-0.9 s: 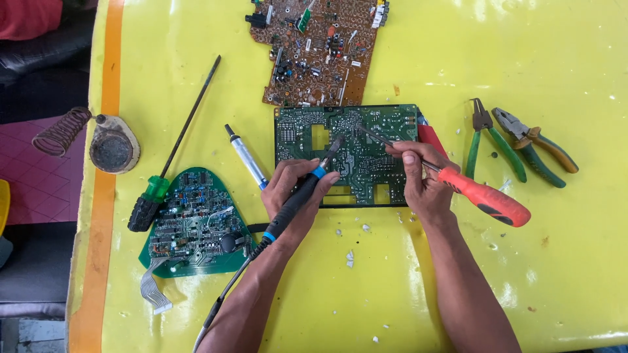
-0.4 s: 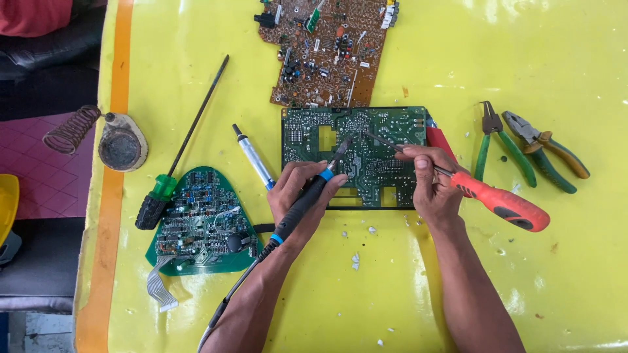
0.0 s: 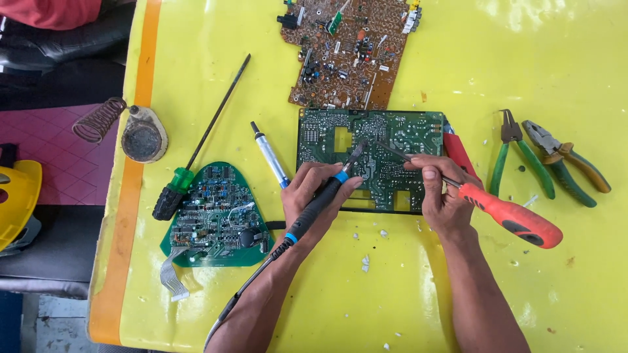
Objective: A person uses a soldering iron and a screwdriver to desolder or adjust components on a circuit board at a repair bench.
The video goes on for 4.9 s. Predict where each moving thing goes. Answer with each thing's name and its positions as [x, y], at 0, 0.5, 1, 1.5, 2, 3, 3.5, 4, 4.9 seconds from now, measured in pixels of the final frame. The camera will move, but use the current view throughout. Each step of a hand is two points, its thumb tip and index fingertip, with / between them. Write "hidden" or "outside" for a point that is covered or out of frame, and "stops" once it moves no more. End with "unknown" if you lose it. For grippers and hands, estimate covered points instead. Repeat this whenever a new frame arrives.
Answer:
black and blue soldering iron: [320, 202] [320, 198] [325, 195] [325, 197] [327, 198] [329, 198] [331, 199] [328, 198] [304, 195]
red-handled screwdriver: [473, 194] [467, 190] [466, 187] [463, 190] [471, 190] [463, 193] stops
left hand: [358, 181]/[342, 167] [358, 174]/[341, 160] [363, 175]/[348, 161] [363, 173]/[345, 160] [367, 176]/[349, 163] [368, 175]/[349, 162] [369, 178]/[351, 165] [364, 177]/[345, 164] [339, 173]/[320, 160]
right hand: [430, 166]/[413, 162] [424, 161]/[409, 153] [426, 158]/[410, 151] [422, 160]/[407, 152] [431, 159]/[416, 150] [426, 160]/[411, 154] [424, 160]/[410, 153] [422, 166]/[408, 158] [417, 166]/[405, 160]

